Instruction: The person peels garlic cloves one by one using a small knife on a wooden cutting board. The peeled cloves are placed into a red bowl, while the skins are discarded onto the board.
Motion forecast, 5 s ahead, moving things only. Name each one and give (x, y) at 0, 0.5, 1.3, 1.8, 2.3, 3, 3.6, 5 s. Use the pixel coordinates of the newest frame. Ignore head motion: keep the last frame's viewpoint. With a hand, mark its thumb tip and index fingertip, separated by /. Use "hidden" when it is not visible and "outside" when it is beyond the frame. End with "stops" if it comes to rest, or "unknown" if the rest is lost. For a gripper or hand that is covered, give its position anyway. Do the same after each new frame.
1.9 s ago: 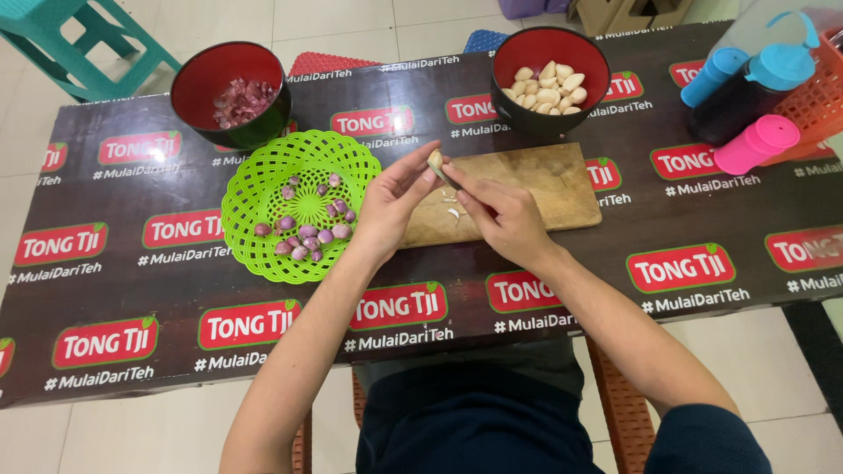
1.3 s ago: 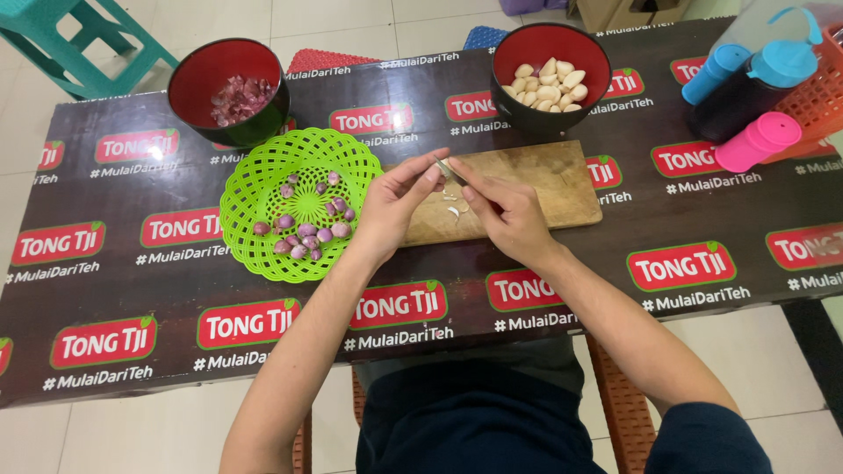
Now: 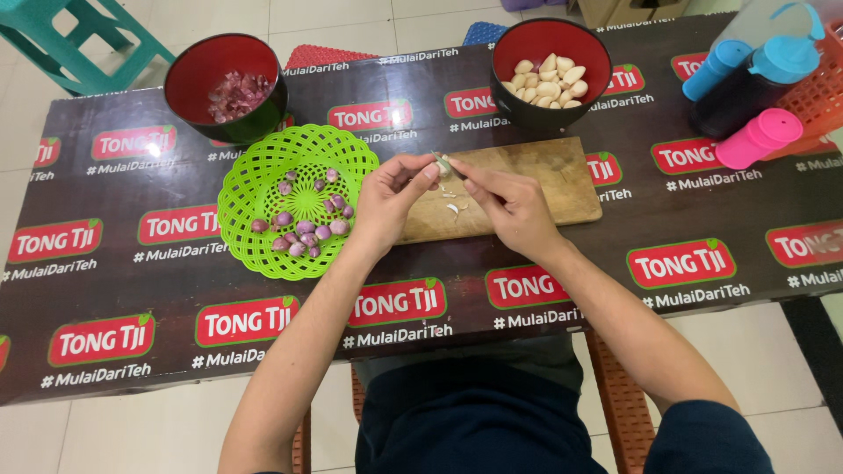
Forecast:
garlic clove: (443, 167) (441, 167) (426, 158) (432, 162) stops
left hand: (434, 169)/(435, 156) (431, 168)/(437, 151) (419, 159)/(424, 134) (424, 162)/(429, 140) (426, 166)/(431, 143) (430, 167)/(435, 148) (429, 168)/(434, 148) (429, 166)/(430, 138)
right hand: (464, 182)/(448, 160) (470, 181)/(452, 155) (465, 178)/(465, 170) (464, 191)/(450, 159) (460, 194)/(443, 168) (459, 188)/(442, 169) (461, 193)/(445, 172) (459, 193)/(445, 161)

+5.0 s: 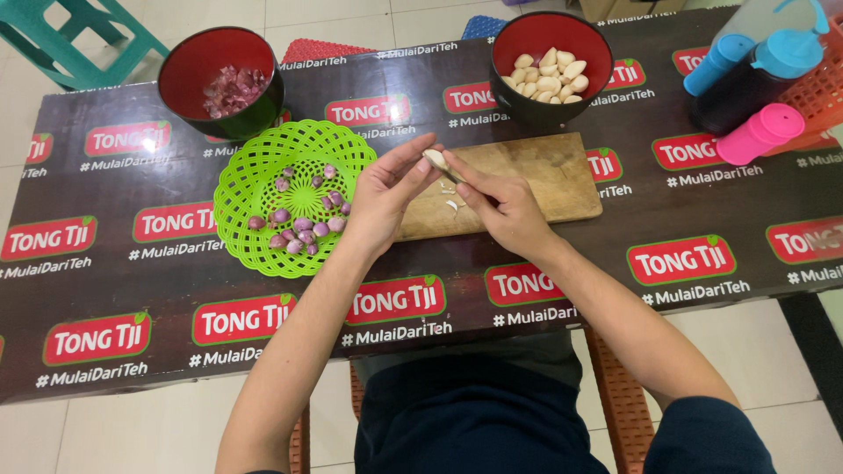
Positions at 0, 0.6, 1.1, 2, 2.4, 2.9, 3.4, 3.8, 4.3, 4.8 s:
left hand: (429, 163)/(430, 135) (429, 162)/(428, 138) (437, 171)/(427, 142) (441, 172)/(431, 142) (441, 174)/(432, 149) (440, 171)/(423, 134) (448, 184)/(434, 155) (451, 183)/(435, 156) (450, 186)/(435, 161) (451, 177)/(432, 150)
right hand: (459, 191)/(445, 158) (466, 187)/(450, 158) (464, 188)/(447, 168) (461, 188)/(445, 161) (461, 188)/(446, 163) (472, 178)/(455, 152) (460, 190)/(444, 159) (473, 180)/(456, 154) (463, 187)/(448, 160) (473, 179)/(455, 148)

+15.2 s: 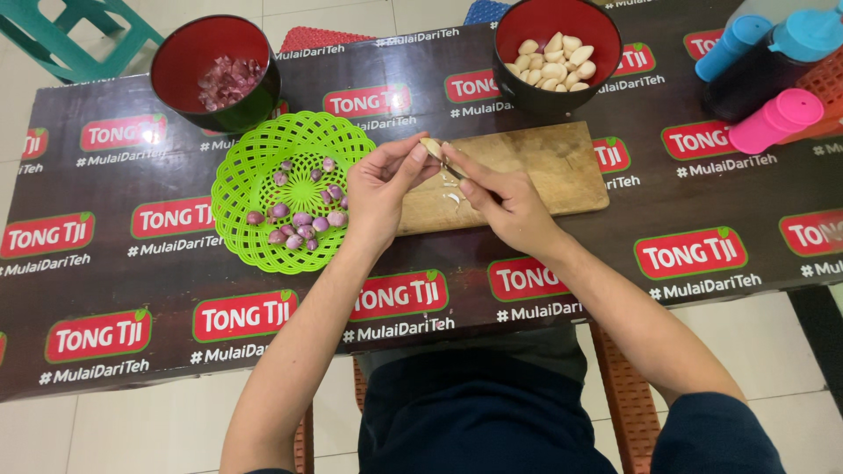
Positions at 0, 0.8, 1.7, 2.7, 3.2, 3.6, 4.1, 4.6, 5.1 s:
garlic clove: (431, 147) (432, 146) (431, 148) (430, 140) (442, 149) (444, 155) (446, 157) (447, 160) (443, 153)
small red-handled knife: (464, 179) (467, 175) (464, 175) (483, 151) (468, 171) stops
left hand: (423, 151)/(424, 135) (424, 153)/(425, 138) (426, 154)/(424, 141) (417, 146)/(419, 129) (440, 162)/(429, 139) (446, 167)/(438, 147) (453, 170)/(441, 154) (453, 172)/(442, 159) (442, 161)/(436, 147)
right hand: (461, 186)/(442, 149) (466, 182)/(446, 154) (463, 182)/(443, 152) (477, 158)/(463, 135) (468, 180)/(456, 141) (462, 180)/(448, 148) (463, 179)/(452, 153) (468, 177)/(457, 157) (469, 177)/(450, 146)

